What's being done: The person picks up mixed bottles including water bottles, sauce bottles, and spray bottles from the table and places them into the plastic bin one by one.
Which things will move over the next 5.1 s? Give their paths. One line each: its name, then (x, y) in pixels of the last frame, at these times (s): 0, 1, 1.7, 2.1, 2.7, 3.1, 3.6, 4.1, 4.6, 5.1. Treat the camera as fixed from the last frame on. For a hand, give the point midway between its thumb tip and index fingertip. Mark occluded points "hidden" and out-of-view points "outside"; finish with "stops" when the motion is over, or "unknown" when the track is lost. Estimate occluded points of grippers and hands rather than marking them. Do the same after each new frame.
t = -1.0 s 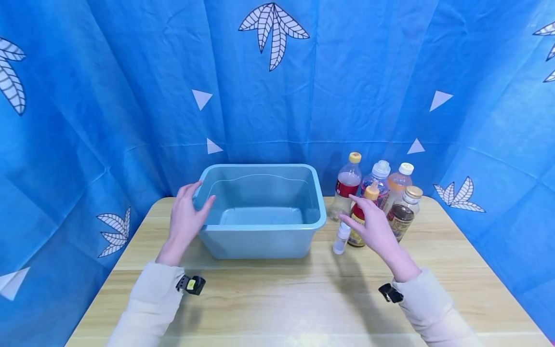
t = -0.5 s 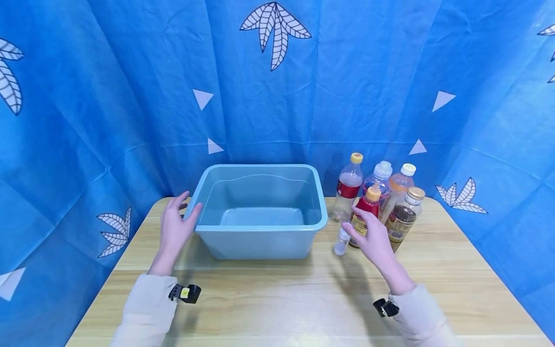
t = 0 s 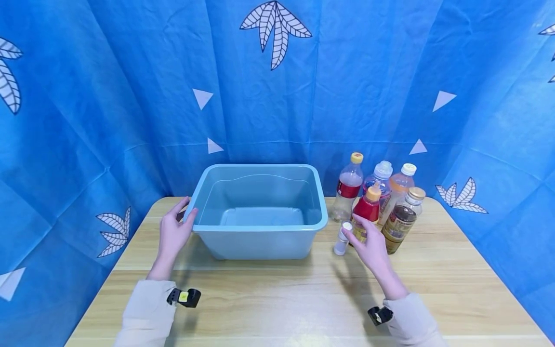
small clear bottle with white cap: (343, 239) (343, 238) (342, 239) (341, 239) (341, 237) (339, 233) (338, 228) (327, 224) (309, 214) (291, 203)
right hand: (346, 223) (341, 231) (341, 232) (340, 231) (339, 229) (337, 225) (334, 220) (323, 214) (305, 206) (286, 193)

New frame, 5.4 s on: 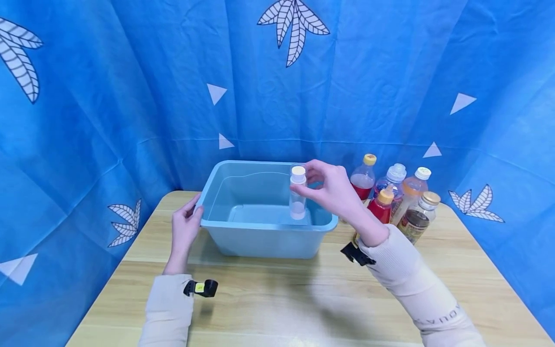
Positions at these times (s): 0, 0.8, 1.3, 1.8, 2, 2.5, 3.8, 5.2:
small clear bottle with white cap: (297, 193) (273, 168) (266, 160) (260, 162) (259, 166) (259, 175) (252, 188) (248, 190)
right hand: (291, 181) (265, 156) (259, 148) (253, 151) (252, 155) (251, 165) (243, 181) (240, 185)

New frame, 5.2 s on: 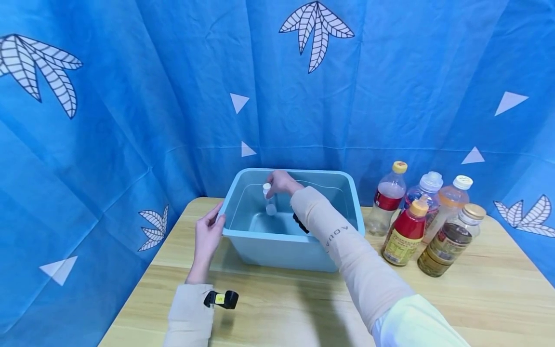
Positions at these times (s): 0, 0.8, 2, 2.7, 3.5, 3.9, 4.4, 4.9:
small clear bottle with white cap: (270, 200) (268, 206) (269, 211) stops
right hand: (262, 193) (261, 198) (258, 200) (256, 188) (261, 174) (267, 177) (283, 187) (309, 197)

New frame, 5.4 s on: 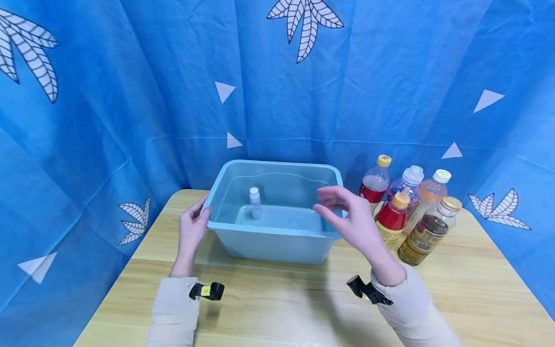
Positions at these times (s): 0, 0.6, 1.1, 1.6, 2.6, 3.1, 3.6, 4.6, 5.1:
right hand: (313, 201) (354, 204) (390, 207) (403, 202) (400, 199) (400, 199) (398, 199) (396, 196) (399, 188)

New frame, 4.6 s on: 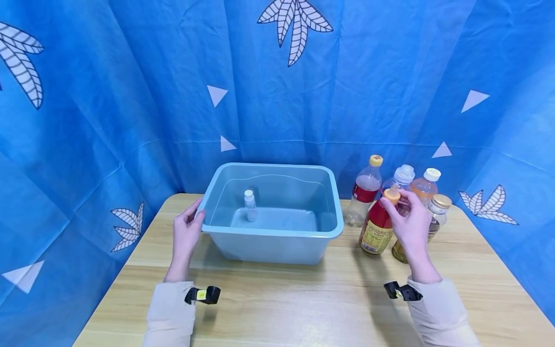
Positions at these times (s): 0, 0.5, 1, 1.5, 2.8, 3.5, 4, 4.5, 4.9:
red sauce bottle with orange nozzle cap: (380, 223) (380, 215) (380, 205) (376, 195) (340, 166) (311, 165) (297, 167) (287, 171) (283, 177)
right hand: (388, 195) (390, 187) (389, 174) (387, 162) (342, 126) (310, 128) (294, 131) (284, 138) (278, 147)

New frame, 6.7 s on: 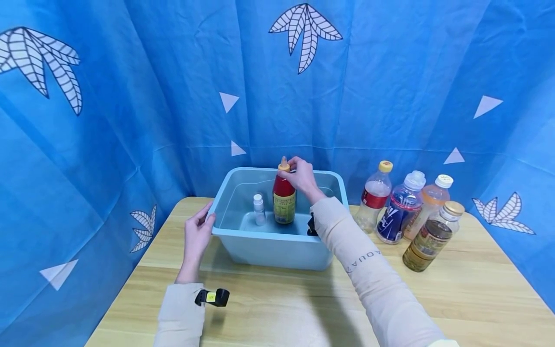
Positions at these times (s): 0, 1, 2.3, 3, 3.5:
right hand: (279, 169) (277, 174) (280, 168) (283, 157) (296, 155)

